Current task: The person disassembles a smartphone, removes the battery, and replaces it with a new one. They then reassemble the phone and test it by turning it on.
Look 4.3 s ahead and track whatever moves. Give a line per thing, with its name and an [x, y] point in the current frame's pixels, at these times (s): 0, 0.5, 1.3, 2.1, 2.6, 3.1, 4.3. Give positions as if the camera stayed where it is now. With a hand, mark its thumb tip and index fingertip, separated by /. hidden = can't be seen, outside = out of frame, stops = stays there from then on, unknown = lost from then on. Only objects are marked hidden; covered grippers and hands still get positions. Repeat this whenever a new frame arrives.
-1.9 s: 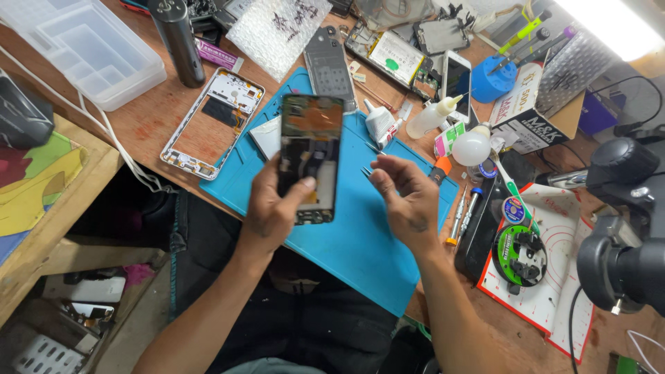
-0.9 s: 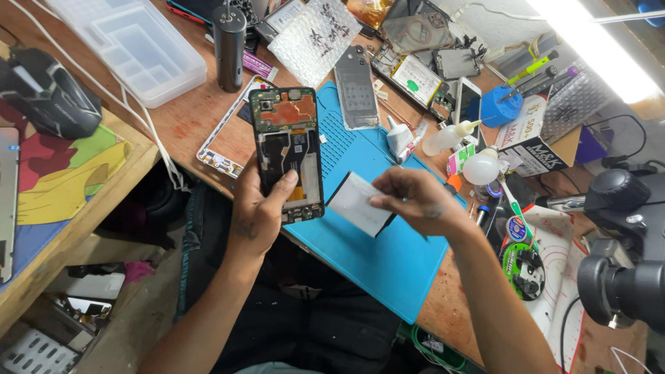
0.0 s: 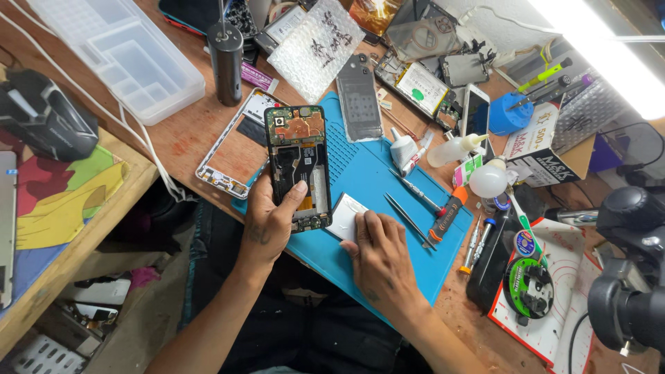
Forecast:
opened black smartphone: [299, 168] [290, 168] [288, 166] [295, 168] [306, 169] [328, 173] [359, 197]
flat silver phone battery: [352, 221] [355, 222] [360, 229] [358, 226] [390, 225] [411, 230] [355, 215]
left hand: [304, 181]/[307, 167] [297, 183]/[301, 168] [294, 181]/[296, 169] [302, 183]/[304, 171] [308, 186]/[311, 174] [318, 166]/[333, 165] [332, 197]/[356, 203]
right hand: [342, 241]/[360, 212] [353, 229]/[366, 192] [354, 249]/[370, 211] [353, 248]/[364, 206] [404, 229]/[406, 202] [423, 232]/[422, 209] [372, 227]/[374, 211]

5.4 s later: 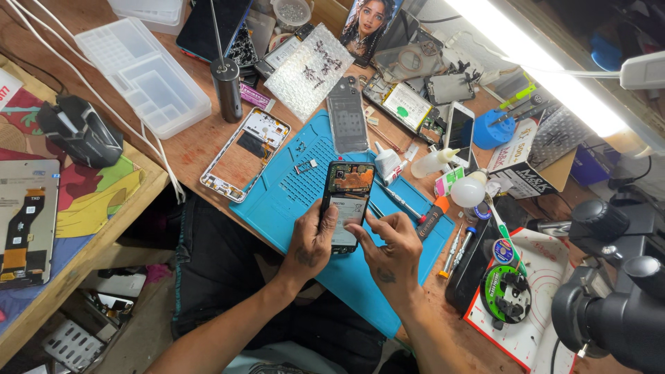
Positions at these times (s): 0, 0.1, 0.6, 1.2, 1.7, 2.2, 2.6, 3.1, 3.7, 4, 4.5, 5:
opened black smartphone: [344, 208] [344, 207] [342, 207] [339, 222] stops
flat silver phone battery: [342, 221] [342, 221] [340, 220] [336, 235] stops
left hand: [334, 206]/[341, 217] [333, 205]/[342, 217] [332, 206]/[345, 211] [350, 216]/[350, 222] [349, 210]/[350, 220] [352, 211]/[350, 223] [350, 209]/[349, 222] [349, 207]/[348, 223] [350, 207]/[352, 216] [351, 206]/[351, 217] [343, 202]/[345, 225] [350, 204]/[350, 220]
right hand: [350, 228]/[365, 212] [349, 227]/[366, 214] [352, 217]/[355, 191] [351, 229]/[353, 215] [360, 214]/[356, 198] [365, 209]/[360, 202] [365, 208]/[359, 198] [364, 206]/[359, 196] [364, 204]/[360, 197] [363, 204]/[360, 198] [367, 205]/[361, 196] [363, 204]/[361, 205]

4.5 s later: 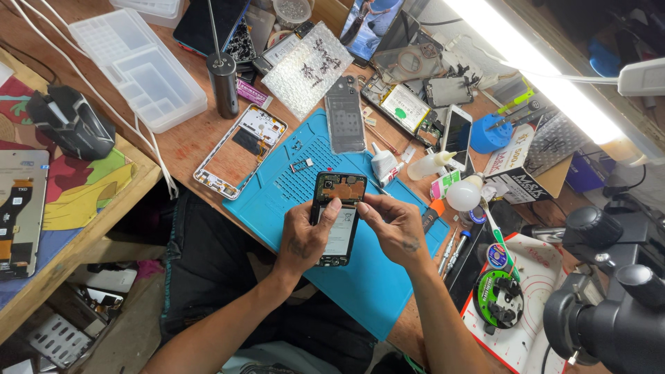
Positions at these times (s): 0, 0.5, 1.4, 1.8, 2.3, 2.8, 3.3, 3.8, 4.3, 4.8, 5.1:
left hand: [337, 202]/[339, 225] [344, 204]/[344, 221] [343, 209]/[340, 229] [340, 207]/[338, 230] [346, 207]/[344, 226] [348, 212]/[348, 224] [351, 212]/[348, 222] [351, 213]/[348, 225] [347, 210]/[346, 215] [347, 210]/[346, 219] [336, 211]/[341, 222]
right hand: [362, 206]/[356, 197] [357, 205]/[356, 206] [359, 211]/[361, 209] [363, 209]/[362, 209] [366, 211]/[368, 212] [363, 211]/[368, 212] [364, 212]/[368, 213] [364, 211]/[371, 213] [358, 212]/[355, 208] stops

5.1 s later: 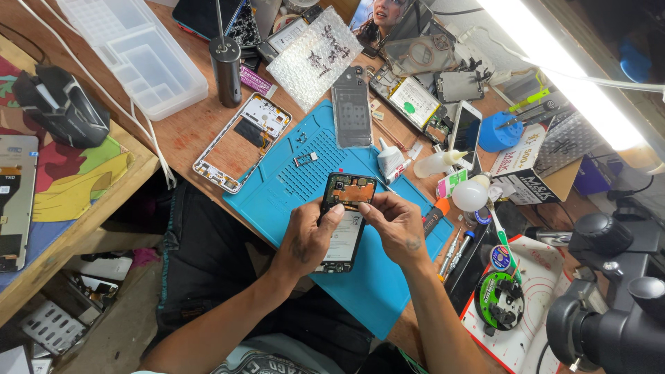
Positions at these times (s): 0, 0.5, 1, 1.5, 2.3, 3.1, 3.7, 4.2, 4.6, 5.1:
opened black smartphone: [342, 221] [340, 226] [339, 226] [339, 226] [341, 228] [343, 228] [344, 226] [344, 227] [344, 239] [357, 232]
flat silver phone battery: [339, 237] [336, 240] [336, 241] [336, 241] [338, 244] [339, 243] [340, 242] [340, 242] [341, 257] [350, 252]
left hand: [341, 207]/[345, 218] [352, 206]/[351, 217] [352, 209]/[351, 217] [352, 209]/[350, 217] [345, 213]/[345, 223] [351, 218]/[351, 221] [353, 219]/[351, 221] [354, 220]/[351, 222] [354, 235]/[353, 233] [364, 250]/[349, 252]
right hand: [363, 206]/[360, 201] [362, 211]/[361, 210] [360, 211]/[358, 210] [360, 209]/[357, 210] [362, 216]/[361, 215] [363, 220]/[362, 215] [362, 218]/[363, 215] [363, 218]/[362, 216] [370, 230]/[372, 201] [372, 235]/[376, 209]

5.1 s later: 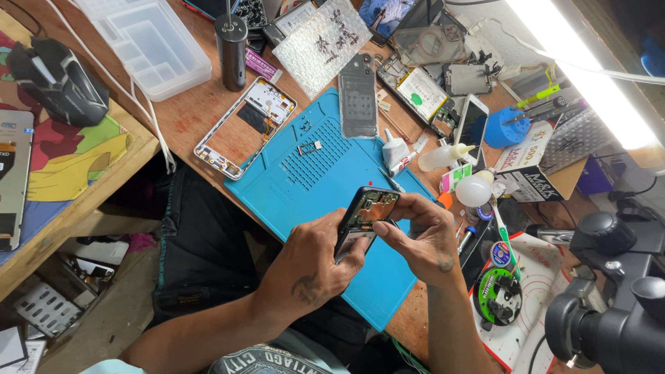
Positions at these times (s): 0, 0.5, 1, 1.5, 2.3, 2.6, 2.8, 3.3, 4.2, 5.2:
opened black smartphone: [361, 223] [372, 234] [385, 229] [382, 219] [388, 228] [387, 225] [387, 229] [385, 238] [385, 245] [360, 220]
flat silver phone battery: [353, 243] [362, 252] hidden hidden [367, 253] [366, 246] [365, 248] [369, 256] [366, 263] [354, 237]
left hand: [368, 242]/[352, 243] [373, 255]/[353, 254] [382, 252]/[368, 244] [383, 239]/[363, 239] [388, 247]/[367, 244] [397, 245]/[383, 237] [397, 243]/[398, 226] [394, 249]/[383, 249] [390, 257]/[368, 253] [375, 212]/[353, 210]
right hand: [375, 227]/[380, 201] [389, 239]/[392, 203] [395, 235]/[422, 186] [394, 226]/[407, 215] [395, 241]/[414, 231] [400, 241]/[413, 240] [398, 247]/[411, 245] [420, 261]/[449, 222] [405, 262]/[431, 234] [386, 212]/[394, 197]

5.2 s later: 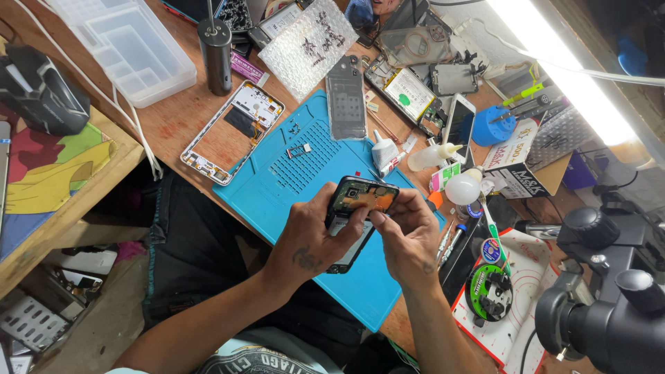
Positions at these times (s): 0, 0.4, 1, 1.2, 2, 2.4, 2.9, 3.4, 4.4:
left hand: [366, 214]/[345, 212] [364, 211]/[345, 211] [362, 211]/[341, 209] [361, 212]/[341, 208] [351, 206]/[337, 206] [349, 211]/[338, 205] [349, 214]/[338, 205] [350, 215]/[340, 204] [354, 218]/[344, 208]
right hand: [378, 213]/[385, 198] [378, 211]/[382, 197] [373, 210]/[378, 197] [373, 209]/[377, 196] [363, 212]/[370, 195] [361, 214]/[369, 198] [359, 217]/[369, 202] stops

